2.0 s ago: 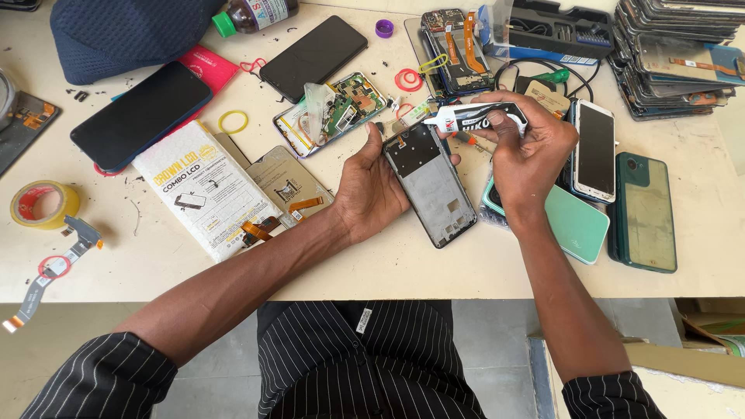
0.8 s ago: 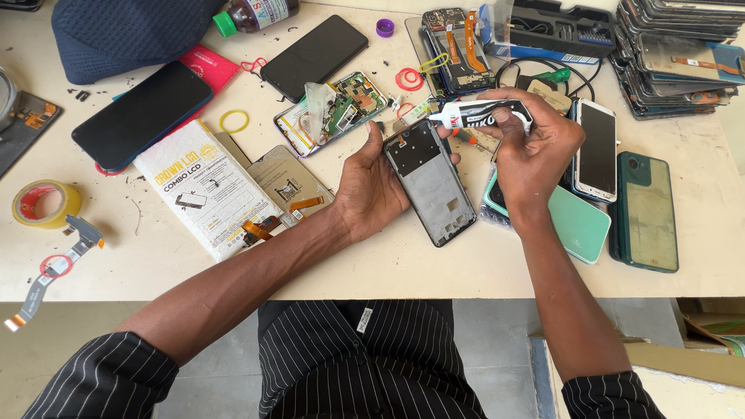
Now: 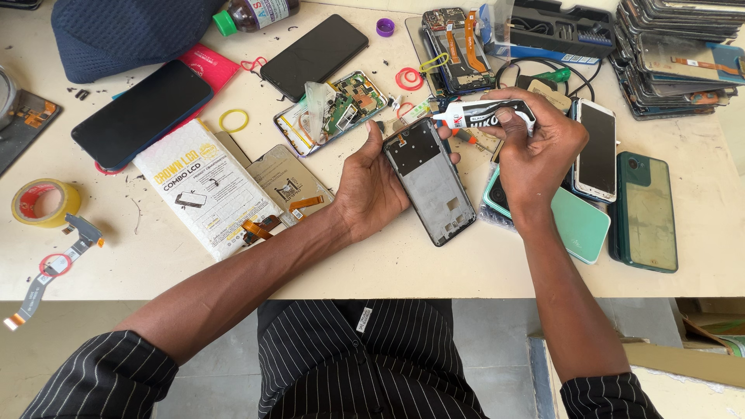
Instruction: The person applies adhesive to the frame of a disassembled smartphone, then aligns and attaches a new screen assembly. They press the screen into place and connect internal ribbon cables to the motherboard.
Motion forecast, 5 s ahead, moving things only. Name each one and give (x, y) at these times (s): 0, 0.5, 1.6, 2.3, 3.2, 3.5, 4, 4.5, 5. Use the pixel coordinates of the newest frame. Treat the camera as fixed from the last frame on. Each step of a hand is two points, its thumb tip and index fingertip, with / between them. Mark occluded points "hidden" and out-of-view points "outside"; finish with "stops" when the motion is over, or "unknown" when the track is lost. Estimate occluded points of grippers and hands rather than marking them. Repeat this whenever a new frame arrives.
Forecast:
grey and black phone frame: (428, 183) (428, 181) (421, 143) (440, 156) (426, 151) stops
black and white glue tube: (483, 115) (483, 116) (481, 92) (526, 77) (433, 142) (434, 141) (437, 139) (443, 136) (446, 136)
left hand: (368, 119)/(430, 117) (365, 118)/(427, 116) (341, 105)/(393, 91) (383, 121)/(439, 114) (367, 117)/(418, 107) (367, 118)/(418, 106) (364, 116)/(418, 107) stops
right hand: (501, 108)/(493, 91) (500, 109)/(493, 91) (504, 99)/(492, 79) (540, 85)/(537, 59) (450, 137)/(435, 119) (452, 138)/(435, 120) (460, 140)/(439, 118) (464, 133)/(444, 115) (467, 132)/(446, 112)

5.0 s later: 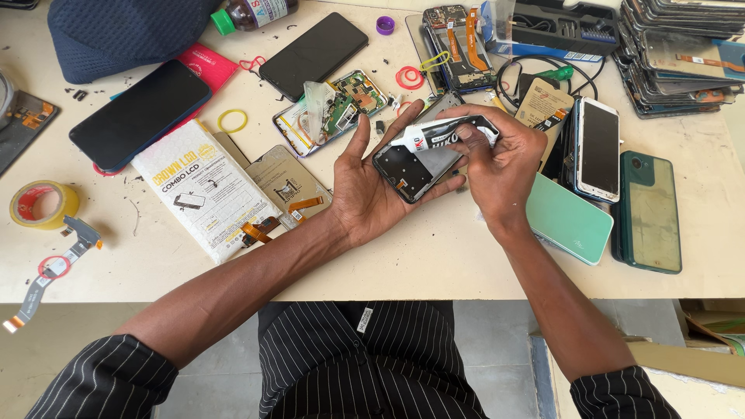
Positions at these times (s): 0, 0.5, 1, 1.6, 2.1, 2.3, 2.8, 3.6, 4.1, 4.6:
black and white glue tube: (446, 135) (448, 133) (450, 131) (454, 129) (455, 129) (456, 129) (461, 127) (464, 125) (466, 124) (471, 122)
right hand: (468, 131)/(446, 111) (470, 129)/(451, 108) (475, 131)/(453, 107) (471, 123)/(455, 108) (476, 124)/(459, 107) (475, 126)/(459, 108) (475, 118)/(463, 105) (482, 120)/(469, 101) (484, 119)/(472, 100) (486, 115)/(476, 99)

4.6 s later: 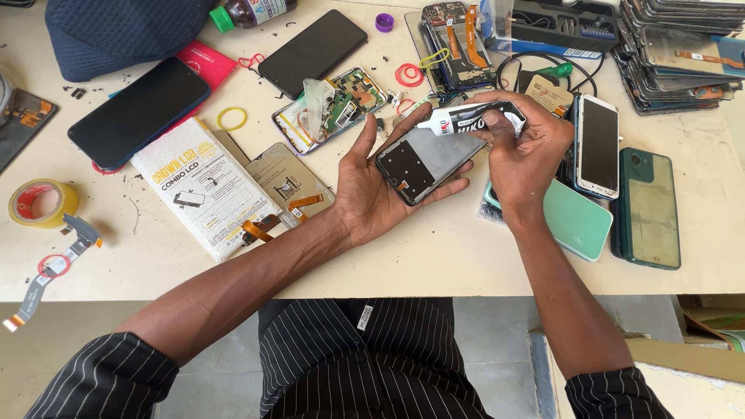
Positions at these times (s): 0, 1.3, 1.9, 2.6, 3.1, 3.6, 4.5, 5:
black and white glue tube: (473, 120) (481, 118) (485, 115) (489, 113) (492, 112) (495, 112) (498, 111) (502, 108)
right hand: (488, 112)/(478, 96) (496, 110)/(486, 93) (501, 108)/(492, 91) (503, 106)/(496, 89) (507, 103)/(500, 88) (508, 104)/(502, 87) (512, 101)/(507, 87) (517, 101)/(512, 84)

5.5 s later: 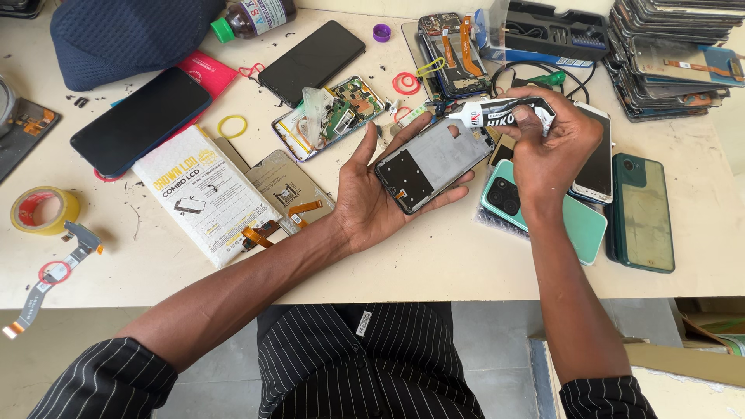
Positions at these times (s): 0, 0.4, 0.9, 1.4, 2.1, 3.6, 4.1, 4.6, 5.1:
black and white glue tube: (501, 114) (503, 113) (507, 112) (511, 109) (512, 109) (518, 107) (523, 105) (527, 105) (543, 98)
right hand: (517, 109)/(510, 90) (518, 106)/(511, 90) (521, 104)/(516, 89) (527, 106)/(518, 87) (523, 101)/(521, 86) (533, 102)/(529, 85) (535, 97)/(533, 83) (540, 101)/(536, 82) (553, 89)/(556, 64)

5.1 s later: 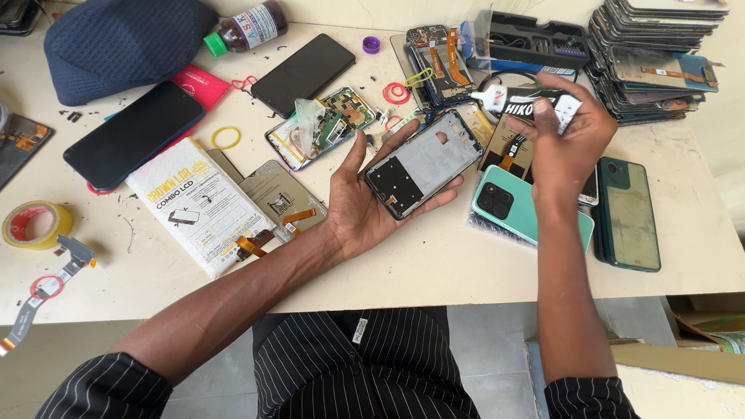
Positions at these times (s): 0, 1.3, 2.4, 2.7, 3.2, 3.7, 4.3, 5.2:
grey and black phone frame: (424, 164) (344, 169) (212, 146) (209, 149) (322, 141) (336, 158) (336, 164) (329, 157)
black and white glue tube: (526, 105) (435, 131) stops
screen assembly with orange ribbon cable: (283, 199) (283, 199) (288, 221) (308, 210) (388, 130) (387, 160) (387, 168) (370, 151)
left hand: (357, 130)/(418, 120) (327, 190)/(344, 141) (79, 88)/(239, 96) (83, 83)/(253, 102) (278, 66)/(351, 93) (312, 82)/(367, 115) (307, 93)/(364, 123) (299, 87)/(350, 110)
right hand: (535, 96)/(536, 72) (424, 150)/(444, 115) (305, 266)/(303, 176) (329, 231)/(325, 190) (388, 165)/(398, 130) (392, 173)/(390, 162) (394, 168)/(391, 167) (386, 182)/(386, 181)

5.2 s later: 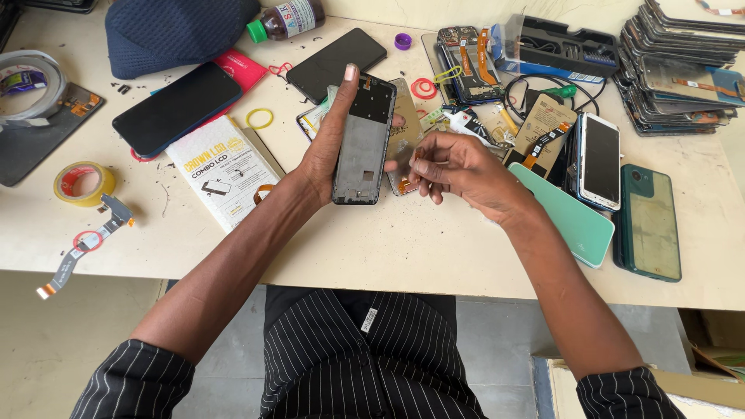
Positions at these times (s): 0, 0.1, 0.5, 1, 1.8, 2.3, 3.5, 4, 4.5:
grey and black phone frame: (364, 140) (363, 139) (363, 141) (362, 141) (360, 139) (360, 140) (356, 137) (379, 146) (382, 139)
screen assembly with orange ribbon cable: (404, 137) (402, 136) (402, 136) (403, 134) (400, 131) (403, 132) (467, 111) (468, 109) (471, 105)
left hand: (347, 68)/(388, 98) (345, 71)/(385, 102) (346, 75)/(389, 103) (344, 69)/(385, 101) (336, 66)/(384, 98) (332, 65)/(387, 100) (290, 82)/(386, 104) (345, 94)/(386, 80) (349, 91)/(378, 74)
right hand: (416, 168)/(416, 167) (422, 164)/(421, 164) (416, 179)/(420, 156) (423, 161)/(427, 156) (410, 183)/(423, 152) (419, 164)/(420, 146) (502, 92)/(452, 89) (499, 104)/(450, 92) (504, 101)/(455, 87)

